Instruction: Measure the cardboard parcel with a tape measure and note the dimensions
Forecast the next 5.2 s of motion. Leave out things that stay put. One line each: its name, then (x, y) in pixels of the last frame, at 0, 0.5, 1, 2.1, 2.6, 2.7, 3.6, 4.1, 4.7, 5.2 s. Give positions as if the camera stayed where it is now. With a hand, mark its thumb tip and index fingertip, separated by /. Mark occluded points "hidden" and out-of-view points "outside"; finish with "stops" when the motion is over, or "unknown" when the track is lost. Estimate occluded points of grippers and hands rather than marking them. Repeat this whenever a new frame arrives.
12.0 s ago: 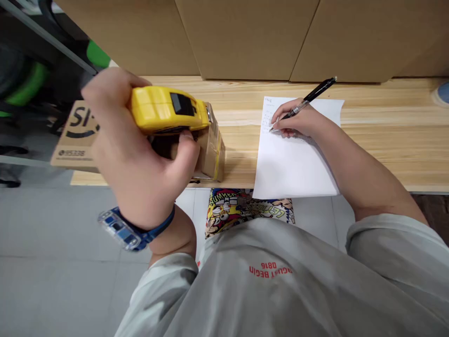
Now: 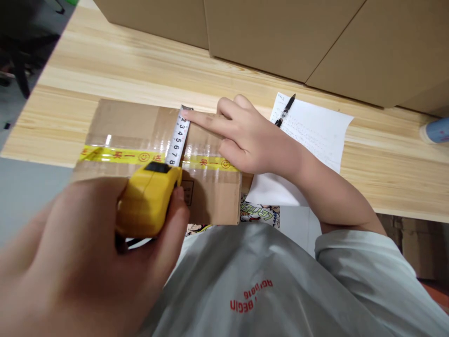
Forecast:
yellow tape measure: hidden hidden (155, 273) (167, 206) (170, 156) (167, 163) (156, 192) (174, 104) (182, 85) outside
small cardboard parcel with yellow tape: (161, 159) (161, 159) (161, 159) (161, 159) (161, 159) (161, 159) (133, 156) (116, 158) (129, 157) (123, 150)
right hand: (215, 133)/(182, 113) (212, 132)/(186, 112) (210, 127)/(187, 110) (213, 128)/(182, 108) (219, 129)/(188, 87) (217, 124)/(211, 112) (204, 139)/(199, 56) (211, 183)/(187, 46) (214, 187)/(193, 78) (216, 183)/(192, 107)

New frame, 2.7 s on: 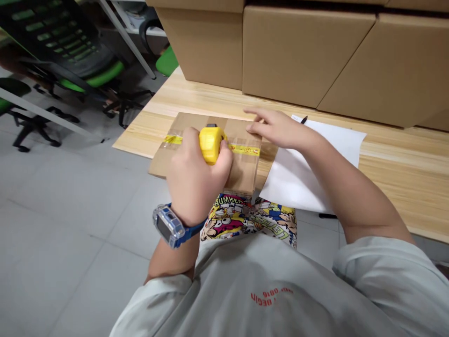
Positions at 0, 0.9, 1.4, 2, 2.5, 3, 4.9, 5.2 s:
yellow tape measure: (211, 143) (206, 151) (227, 103) (228, 100) (155, 105) (83, 109) (225, 89) (229, 88)
small cardboard parcel with yellow tape: (208, 152) (191, 142) (184, 139) (190, 140) (187, 137) (189, 137) (183, 136) (183, 136)
black pen: (303, 122) (303, 122) (303, 122) (303, 122) (303, 122) (303, 122) (296, 134) (297, 133)
left hand: (220, 146)/(202, 149) (216, 151)/(195, 141) (223, 120)/(222, 65) (201, 114)/(227, 70) unknown
right hand: (243, 129)/(239, 125) (235, 132)/(237, 90) (233, 170)/(233, 84) (236, 171)/(233, 100) (237, 170)/(229, 117) (237, 168)/(229, 115) (296, 122)/(298, 121) (296, 125)/(292, 125)

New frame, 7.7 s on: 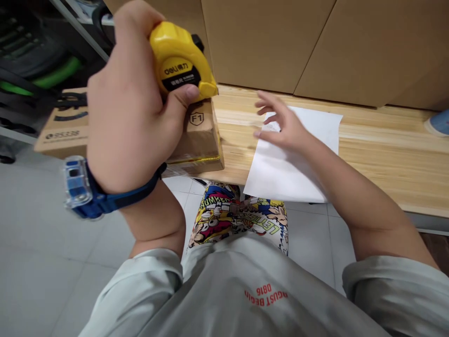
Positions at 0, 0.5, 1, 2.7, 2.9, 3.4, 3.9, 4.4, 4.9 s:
yellow tape measure: (181, 64) (246, 33) (238, 100) (207, 104) (179, 108) (79, 115) (72, 105) (212, 122) (174, 94)
small cardboard parcel with yellow tape: (137, 133) (183, 123) hidden (175, 120) (180, 126) (182, 123) (183, 124) (175, 125) (186, 134)
left hand: (183, 118)/(169, 30) (220, 81)/outside (231, 132)/(250, 61) (191, 123)/(213, 82) (167, 124)/(180, 80) (76, 132)/(50, 90) (83, 137)/(57, 74) (203, 136)/(205, 104) (173, 114)/(160, 81)
right hand: (254, 137)/(251, 98) (241, 167)/(242, 99) unknown

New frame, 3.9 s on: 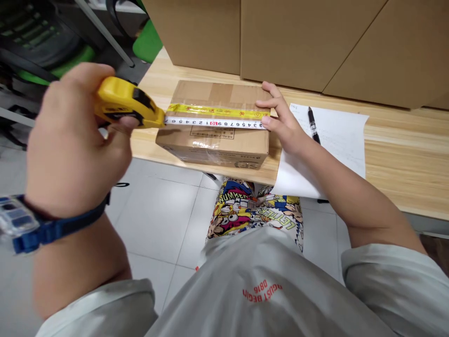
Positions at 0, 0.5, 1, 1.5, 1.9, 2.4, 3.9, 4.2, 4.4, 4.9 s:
yellow tape measure: (128, 104) (257, 123) (215, 93) (226, 85) (230, 89) (224, 106) hidden (159, 191) (160, 181) (199, 135)
small cardboard parcel with yellow tape: (216, 122) (214, 122) (226, 128) (227, 132) (226, 132) (229, 144) (220, 143) stops
left hand: (135, 135)/(117, 74) (248, 137)/(250, 105) (212, 113)/(204, 80) (223, 102)/(215, 76) (226, 99)/(217, 78) (220, 116)/(218, 89) unknown
right hand: (257, 127)/(253, 108) (268, 129)/(251, 116) (261, 145)/(259, 128) (258, 156)/(258, 138) (260, 153)/(251, 126) (249, 146)/(239, 102) (261, 138)/(242, 106) (261, 138)/(241, 106) (262, 137)/(241, 107) (258, 138)/(239, 107)

